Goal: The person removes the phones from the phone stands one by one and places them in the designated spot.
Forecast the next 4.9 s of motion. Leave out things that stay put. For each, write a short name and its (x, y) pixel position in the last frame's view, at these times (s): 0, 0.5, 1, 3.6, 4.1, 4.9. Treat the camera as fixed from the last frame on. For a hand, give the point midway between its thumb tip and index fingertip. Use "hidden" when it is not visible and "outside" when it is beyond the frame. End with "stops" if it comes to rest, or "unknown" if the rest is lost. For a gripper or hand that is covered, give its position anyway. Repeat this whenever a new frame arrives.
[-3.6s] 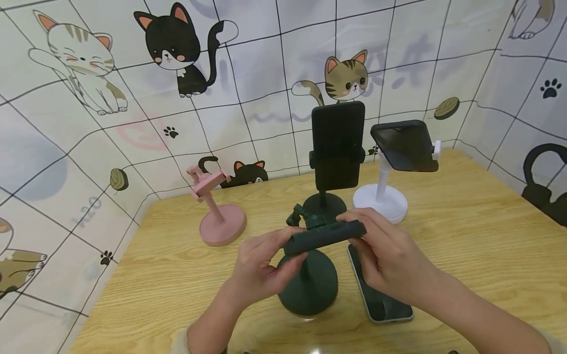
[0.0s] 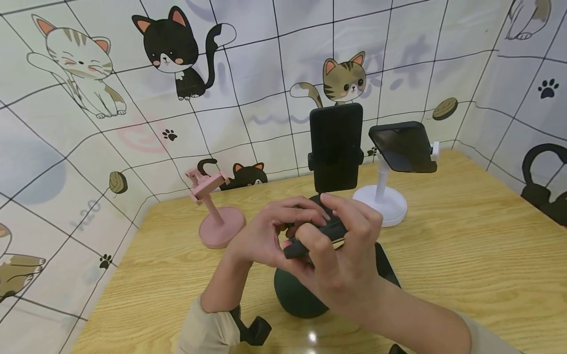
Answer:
dark green phone stand: (297, 279) (295, 279) (295, 279) (299, 269) (306, 259) (280, 229)
black smartphone in dark case: (321, 237) (321, 236) (322, 239) hidden hidden (415, 268)
left hand: (319, 247) (319, 246) (318, 247) (319, 236) (319, 221) (284, 191)

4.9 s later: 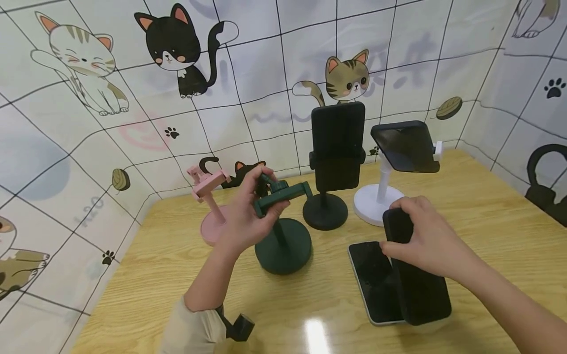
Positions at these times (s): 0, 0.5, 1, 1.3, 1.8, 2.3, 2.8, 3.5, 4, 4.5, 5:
dark green phone stand: (281, 228) (272, 201) (268, 199) (267, 196) (265, 196) (264, 196) stops
black smartphone in dark case: (416, 268) (430, 273) (426, 275) stops
left hand: (285, 190) (276, 166) (274, 162) (270, 158) (269, 156) stops
right hand: (390, 228) (402, 237) (396, 241) (397, 242) (398, 244) (397, 246) stops

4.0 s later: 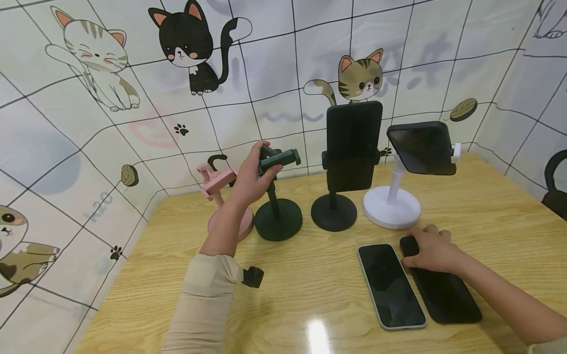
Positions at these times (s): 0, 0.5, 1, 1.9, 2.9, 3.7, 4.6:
black phone stand: (333, 197) (333, 197) (333, 197) (333, 197) (334, 204) (334, 216) (319, 264)
large black smartphone: (353, 147) (353, 147) (353, 147) (353, 147) (355, 154) (350, 175) (333, 212)
left hand: (280, 155) (280, 155) (279, 152) (318, 158) (339, 165) (334, 186) (315, 232)
right hand: (409, 251) (408, 252) (407, 253) (382, 171) (376, 161) (372, 184) (362, 227)

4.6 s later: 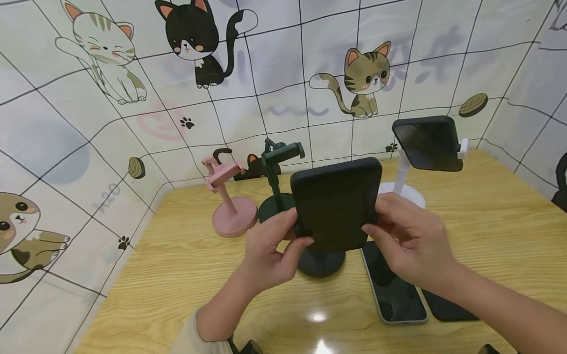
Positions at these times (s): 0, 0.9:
black phone stand: (322, 258) (318, 277)
large black smartphone: (336, 205) (332, 221)
left hand: (318, 225) (315, 240)
right hand: (365, 220) (360, 239)

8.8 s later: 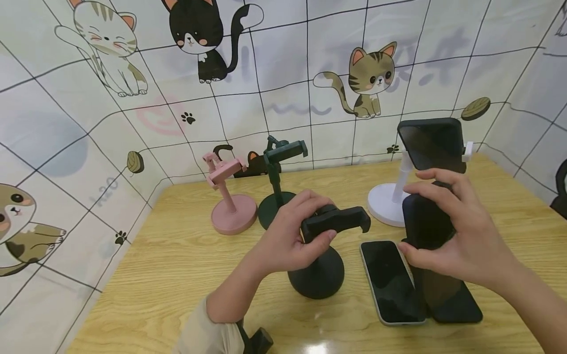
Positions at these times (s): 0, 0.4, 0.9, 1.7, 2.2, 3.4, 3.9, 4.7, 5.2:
black phone stand: (319, 251) (326, 237) (334, 195) (331, 186) (330, 184) stops
large black smartphone: (431, 246) (473, 269) (500, 273) (496, 276) stops
left hand: (339, 223) (346, 204) (354, 168) (351, 154) (351, 151) (347, 148) (347, 146) (333, 177) (375, 185)
right hand: (410, 222) (432, 226) (458, 232) (457, 239) (457, 244) (458, 240) (458, 239) (464, 212) (472, 173)

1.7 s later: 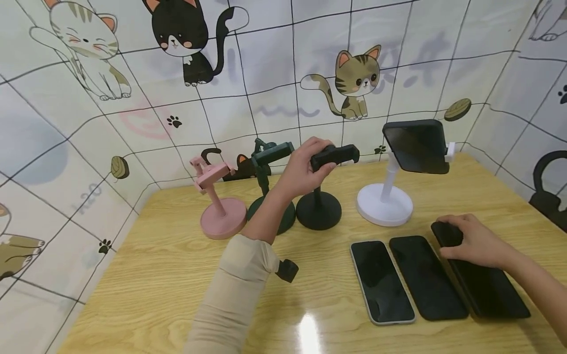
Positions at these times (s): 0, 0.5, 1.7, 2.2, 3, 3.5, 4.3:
left hand: (339, 156) (338, 153) (334, 150) (334, 148) (322, 179) (362, 187) (403, 157)
right hand: (442, 237) (442, 241) (443, 238) (443, 236) (449, 211) (454, 172) (447, 158)

